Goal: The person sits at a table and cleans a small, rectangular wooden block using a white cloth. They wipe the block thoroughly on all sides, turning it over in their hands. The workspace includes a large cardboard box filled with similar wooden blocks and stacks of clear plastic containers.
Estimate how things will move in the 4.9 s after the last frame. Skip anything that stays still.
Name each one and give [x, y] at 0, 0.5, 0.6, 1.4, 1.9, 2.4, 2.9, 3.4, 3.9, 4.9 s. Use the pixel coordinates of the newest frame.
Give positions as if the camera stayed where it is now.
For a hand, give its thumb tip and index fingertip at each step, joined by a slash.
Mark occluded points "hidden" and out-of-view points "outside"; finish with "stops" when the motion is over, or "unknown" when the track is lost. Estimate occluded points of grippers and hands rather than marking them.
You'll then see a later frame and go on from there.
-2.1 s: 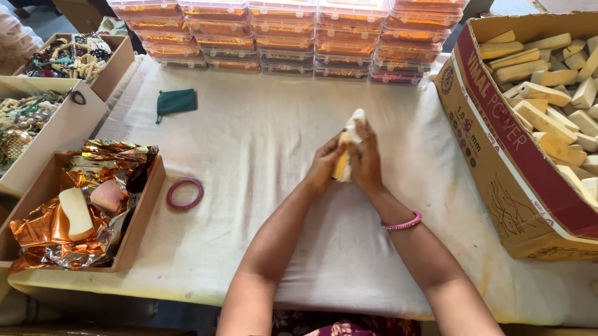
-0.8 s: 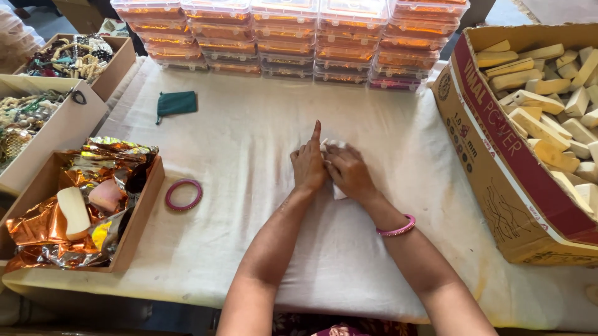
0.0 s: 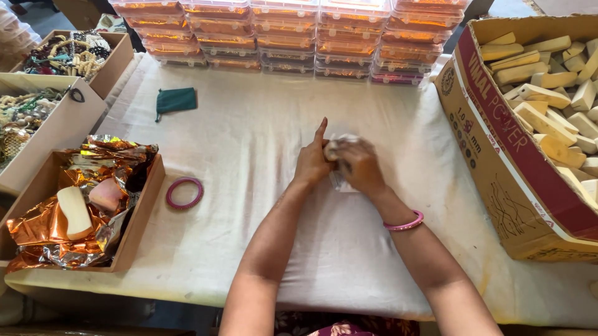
white cloth: [342, 151] [344, 147] [348, 146] [357, 144] [355, 143] [352, 144] [354, 143] [358, 144] [368, 140] [358, 158]
pair of small wooden blocks: [331, 152] [333, 152] [333, 152] [337, 152] [336, 155] [337, 154] [338, 153] [339, 153] stops
left hand: [340, 165]/[322, 119] [337, 163]/[318, 120] [329, 159]/[319, 117] [343, 167]/[322, 119] [339, 163]/[324, 121] [334, 165]/[323, 119] [343, 158]/[333, 135] [346, 164]/[330, 121] [342, 161]/[331, 121] [343, 164]/[345, 134]
right hand: [340, 161]/[334, 153] [345, 158]/[336, 148] [336, 161]/[327, 153] [355, 154]/[344, 145] [348, 158]/[338, 143] [337, 162]/[329, 151] [351, 155]/[338, 146] [353, 153]/[345, 141] [362, 153]/[355, 138] [345, 178]/[346, 142]

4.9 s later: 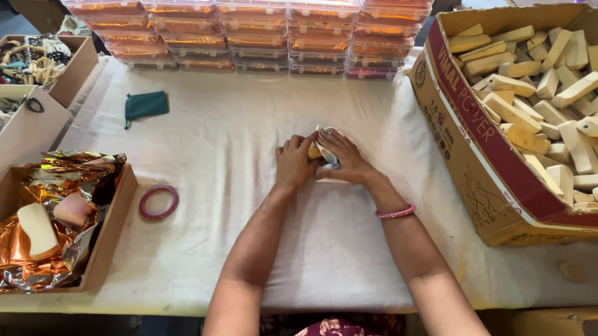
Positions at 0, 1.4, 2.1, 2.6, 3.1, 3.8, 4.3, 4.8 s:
white cloth: [331, 154] [328, 128] [324, 130] [352, 133] [336, 141] [350, 144] [345, 141] [335, 139]
pair of small wooden blocks: [316, 151] hidden [317, 155] [340, 144] [321, 153] [338, 151] [344, 154] hidden
left hand: [316, 161]/[316, 131] [316, 143]/[328, 132] [313, 141]/[324, 132] [336, 153]/[338, 134] [328, 166]/[301, 123] [342, 157]/[339, 137] [351, 169]/[352, 149] [328, 143]/[336, 133]
right hand: [319, 175]/[318, 139] [313, 155]/[319, 129] [318, 149]/[320, 128] [361, 128]/[352, 127] [332, 144]/[333, 137] [355, 128]/[352, 135] [355, 127]/[334, 133] [332, 145]/[336, 125]

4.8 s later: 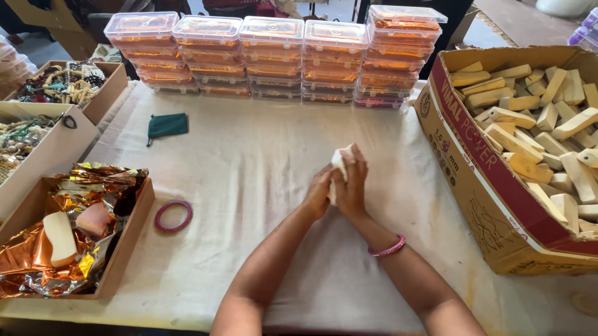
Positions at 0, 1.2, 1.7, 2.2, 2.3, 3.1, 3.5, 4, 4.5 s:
white cloth: [340, 164] hidden [330, 166] [339, 173] [342, 175] [316, 183] [343, 180] [330, 186] [346, 174]
pair of small wooden blocks: hidden hidden [317, 167] [331, 187] [333, 181] [308, 161] [331, 174] [299, 160] [323, 165]
left hand: [333, 168]/[341, 159] [335, 190]/[334, 150] [333, 177]/[307, 142] [330, 168]/[343, 163] [330, 169]/[340, 161] [302, 159]/[309, 149] [320, 162]/[331, 158] [298, 156]/[297, 148] [329, 170]/[315, 151]
right hand: [336, 169]/[341, 151] [333, 175]/[336, 166] [332, 174]/[330, 163] [339, 172]/[340, 154] [346, 167]/[346, 152] [320, 187]/[317, 167] [344, 165]/[346, 151] [322, 207]/[320, 184] [345, 184]/[340, 172]

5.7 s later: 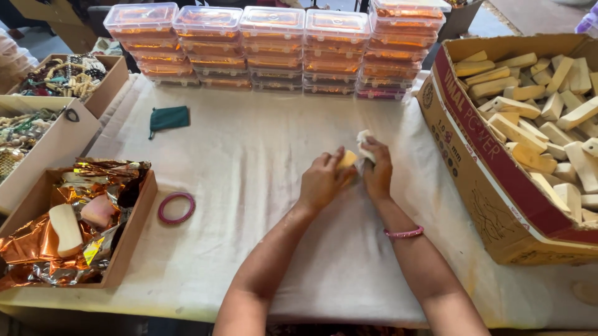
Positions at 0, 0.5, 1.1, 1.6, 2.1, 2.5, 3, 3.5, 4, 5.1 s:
white cloth: [365, 147] [358, 154] [346, 164] [342, 146] [340, 158] [341, 166] [328, 160] [347, 147] [341, 151] [316, 169]
pair of small wooden blocks: [347, 161] [332, 156] [325, 155] [326, 161] [323, 158] [323, 158] [314, 156] [335, 181] [330, 169] [317, 146]
left hand: [348, 168]/[337, 147] [335, 164]/[325, 149] [334, 162]/[324, 145] [333, 156]/[337, 148] [328, 158]/[325, 143] [323, 154]/[323, 142] [302, 149]/[318, 142] [332, 160]/[346, 160] [337, 172]/[335, 149] [306, 150]/[314, 136]
right hand: [366, 158]/[361, 145] [363, 160]/[359, 148] [343, 158]/[345, 143] [344, 167]/[336, 151] [340, 162]/[343, 150] [327, 173]/[336, 153] [330, 179]/[323, 163] [343, 161]/[346, 141] [346, 164]/[343, 148] [324, 186]/[314, 172]

